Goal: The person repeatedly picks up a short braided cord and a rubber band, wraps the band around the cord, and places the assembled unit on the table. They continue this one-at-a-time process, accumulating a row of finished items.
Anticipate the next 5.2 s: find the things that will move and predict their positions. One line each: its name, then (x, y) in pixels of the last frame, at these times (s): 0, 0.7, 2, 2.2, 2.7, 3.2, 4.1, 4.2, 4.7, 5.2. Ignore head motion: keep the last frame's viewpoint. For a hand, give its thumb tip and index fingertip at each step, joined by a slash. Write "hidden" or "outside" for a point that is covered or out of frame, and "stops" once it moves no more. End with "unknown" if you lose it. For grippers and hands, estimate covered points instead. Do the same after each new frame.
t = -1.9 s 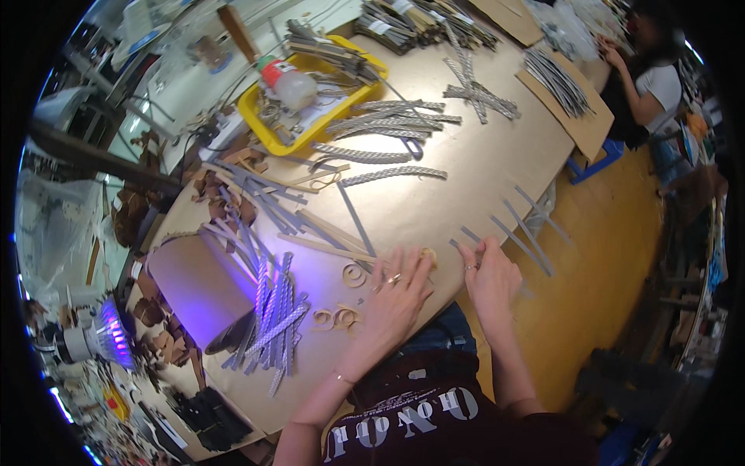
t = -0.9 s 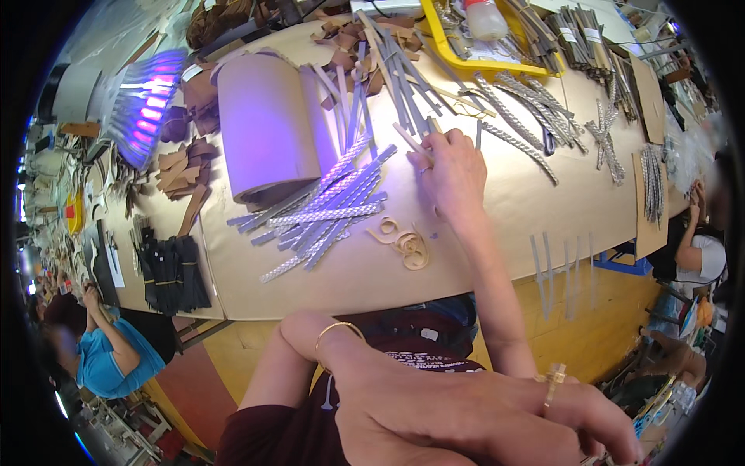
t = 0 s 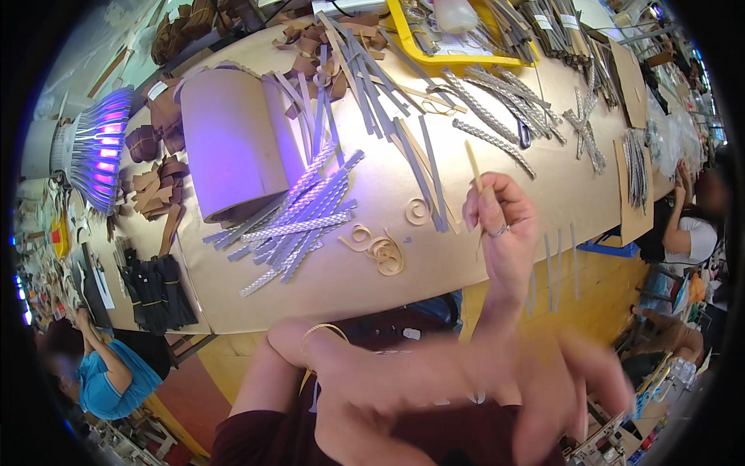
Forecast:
flat gray strip: (476, 178) (469, 215) (422, 234) (438, 233) (428, 242) (527, 240) (538, 245) (541, 256) stops
tan backing paper strip: hidden hidden (377, 239) (388, 247) (411, 264) (429, 225) (392, 234) (387, 235) hidden hidden
left hand: outside/(549, 422) (439, 214)/(444, 201) (351, 242)/(351, 240) (127, 413)/(115, 392) (391, 257)/(386, 245) (427, 243)/(438, 219) (388, 262)/(389, 242) (384, 267)/(378, 251) (399, 250)/(388, 249) (412, 189)/(411, 159)
right hand: (480, 193)/(473, 187) (474, 224)/(487, 211) (459, 242)/(462, 239) (449, 232)/(454, 227) (401, 302)/(406, 290) (529, 254)/(526, 260) (551, 245)/(561, 253) (521, 231)/(529, 232) (432, 167)/(443, 174) (446, 186)/(456, 184)

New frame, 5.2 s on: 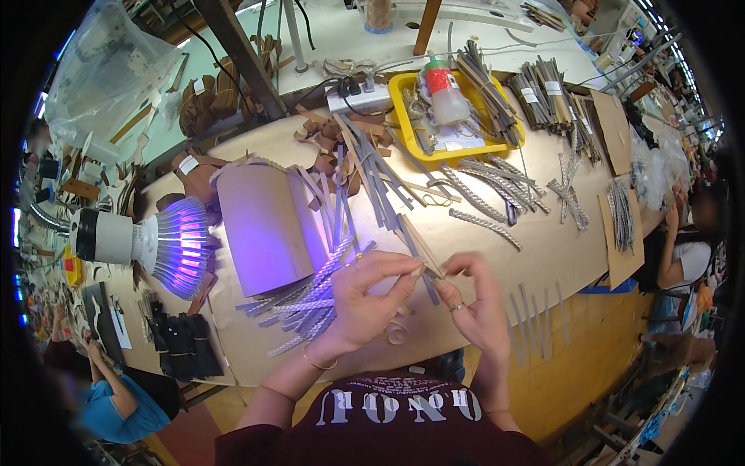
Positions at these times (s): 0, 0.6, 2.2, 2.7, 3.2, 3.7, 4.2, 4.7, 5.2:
flat gray strip: (432, 274) (429, 291) (579, 297) (573, 288) stops
flat gray strip: hidden hidden hidden hidden (425, 248) (428, 257) (445, 282) (447, 283) (427, 300)
tan backing paper strip: hidden hidden (378, 307) (396, 310) hidden hidden hidden hidden hidden
left hand: (415, 279)/(414, 257) (409, 297)/(421, 279) (371, 281)/(380, 289) (394, 322)/(382, 323) (380, 295)/(373, 292) (418, 268)/(411, 237) (419, 285)/(425, 279) (415, 288)/(426, 280) (298, 295)/(282, 274)
right hand: (441, 274)/(449, 272) (429, 301)/(427, 294) (575, 285)/(576, 283) (575, 264)/(595, 274) (431, 251)/(445, 248) (434, 279)/(438, 277) (436, 307)/(439, 297) (436, 298)/(437, 289) (402, 312)/(401, 302)

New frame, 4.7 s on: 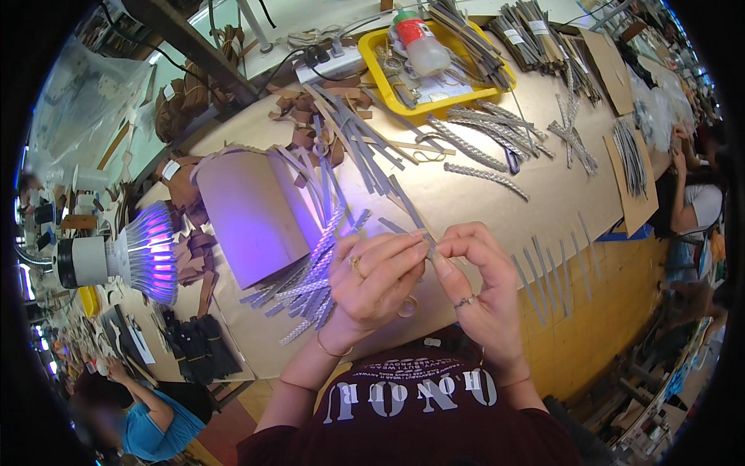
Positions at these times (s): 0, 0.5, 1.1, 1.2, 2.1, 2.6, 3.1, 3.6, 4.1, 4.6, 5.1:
flat gray strip: (432, 249) (409, 270) (473, 263) (486, 284) (618, 253) (578, 240) (579, 229) (584, 236) stops
flat gray strip: hidden hidden hidden hidden hidden hidden hidden (417, 220) (449, 204) (453, 266) (463, 265)
tan backing paper strip: hidden hidden (398, 284) (423, 294) (453, 307) (434, 302) (404, 311) hidden hidden hidden hidden
left hand: (413, 256)/(421, 245) (284, 281)/(264, 262) (382, 298)/(387, 258) (405, 312)/(413, 269) (451, 304)/(454, 305) (430, 298)/(436, 295) (394, 313)/(406, 291) (386, 314)/(397, 280) (435, 218)/(431, 192) (430, 261)/(439, 242) (438, 271)/(450, 252)
right hand: (436, 264)/(436, 253) (406, 282)/(404, 271) (450, 316)/(469, 312) (474, 310)/(487, 301) (626, 248)/(611, 250) (571, 224)/(575, 241) (593, 218)/(607, 233) (413, 224)/(426, 225) (459, 224)/(460, 224) (462, 278)/(460, 266) (463, 275)/(459, 273)

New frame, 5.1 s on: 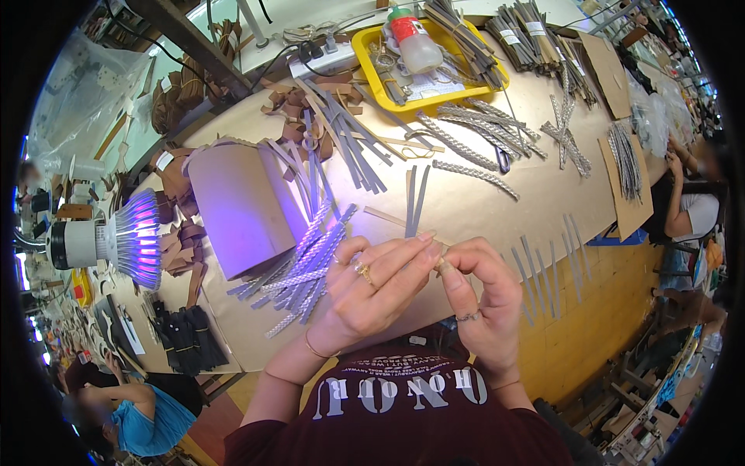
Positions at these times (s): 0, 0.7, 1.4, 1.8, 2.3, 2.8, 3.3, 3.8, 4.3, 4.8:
flat gray strip: (440, 259) (406, 262) (522, 311) (583, 266) (595, 257) (579, 245) (567, 248) stops
flat gray strip: (420, 200) (420, 200) (420, 200) (420, 200) (420, 200) (420, 200) (420, 200) (427, 212) (450, 210) (490, 252)
tan backing paper strip: hidden (390, 235) (396, 258) (369, 255) (407, 289) (401, 292) (371, 297) hidden hidden hidden
left hand: (419, 266)/(431, 247) (383, 227)/(399, 229) (337, 210)/(349, 210) (351, 232)/(363, 237) (399, 298)/(398, 304) (407, 314)/(405, 313) (362, 306)/(359, 301) (352, 286)/(362, 276) (418, 225)/(416, 193) (440, 228)/(441, 209)
right hand: (444, 271)/(440, 269) (430, 294)/(436, 281) (601, 350)/(597, 342) (567, 237)/(559, 237) (562, 244)/(567, 226) (553, 229)/(581, 218) (566, 217)/(585, 218) (417, 203)/(429, 207) (444, 208)/(448, 206) (462, 246)/(463, 240)

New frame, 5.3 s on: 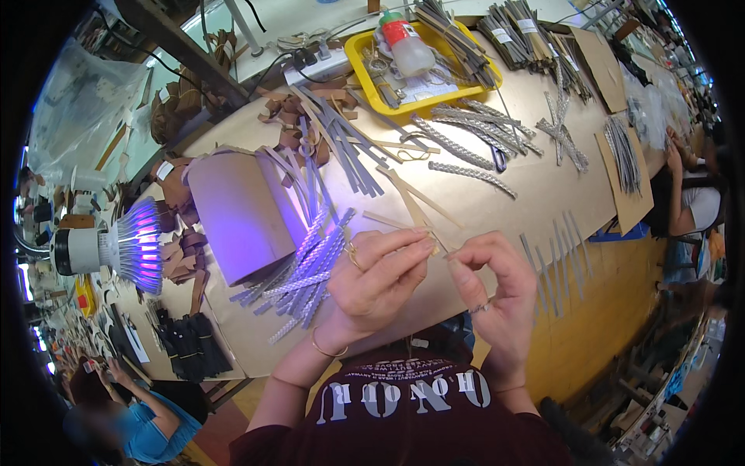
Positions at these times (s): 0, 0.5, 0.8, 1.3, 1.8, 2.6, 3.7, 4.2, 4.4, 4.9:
flat gray strip: (443, 248) (452, 254) (454, 254) (447, 251) (448, 257) (440, 263) (618, 296) (585, 228) (592, 230) (585, 229)
tan backing paper strip: hidden hidden hidden hidden hidden (431, 252) (316, 215) (380, 273) (401, 294) (410, 322)
left hand: (419, 253)/(425, 239) (430, 267)/(441, 249) (436, 276)/(446, 252) (422, 264)/(436, 246) (430, 271)/(439, 252) (415, 250)/(425, 244) (282, 200)/(294, 192) (368, 254)/(375, 257) (398, 279)/(399, 282) (413, 306)/(412, 314)
right hand: (455, 263)/(455, 255) (453, 268)/(453, 263) (452, 266)/(455, 260) (450, 265)/(453, 260) (446, 269)/(449, 261) (439, 282)/(445, 271) (614, 304)/(613, 290) (580, 217)/(579, 216) (574, 211)/(578, 221) (580, 213)/(597, 222)

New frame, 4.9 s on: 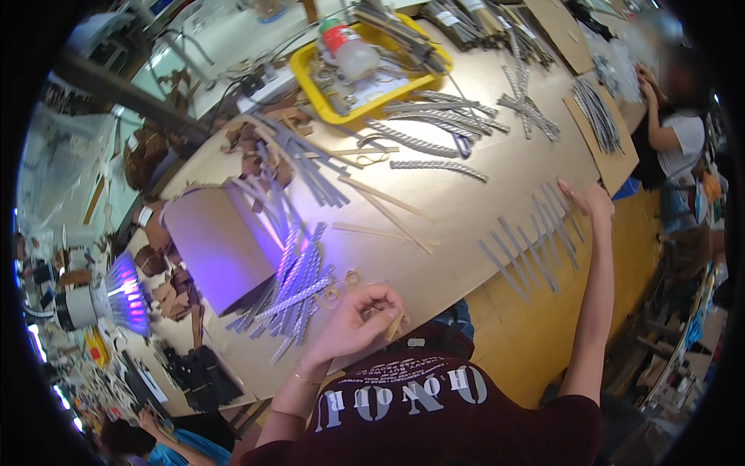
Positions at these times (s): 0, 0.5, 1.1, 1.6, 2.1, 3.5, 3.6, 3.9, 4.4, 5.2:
flat gray strip: (388, 199) (379, 194) (372, 248) (388, 277) (398, 273) (657, 282) (633, 275) (584, 191) (581, 190) (573, 201)
flat gray strip: (392, 218) (392, 218) (392, 218) (392, 218) (392, 218) (392, 218) (392, 218) (392, 218) (392, 218) (384, 204)
tan backing paper strip: hidden hidden hidden hidden hidden (317, 248) (319, 251) (363, 278) (400, 296) (371, 327)
left hand: (395, 310)/(396, 318) (395, 303)/(386, 279) (364, 241)/(354, 216) (395, 272)/(395, 248) (401, 275)/(407, 244) (298, 243)/(306, 245) (298, 245)/(306, 248) (343, 259)/(349, 272) (383, 280)/(382, 298) (376, 312)/(374, 303)
right hand: (561, 183)/(582, 189) (399, 197)/(408, 190) (409, 256)/(414, 255) (417, 288)/(417, 282) (422, 276)/(419, 269) (642, 284)/(647, 263) (630, 260)/(634, 238) (569, 178)/(570, 179) (567, 177)/(587, 188) (399, 209)/(406, 213)

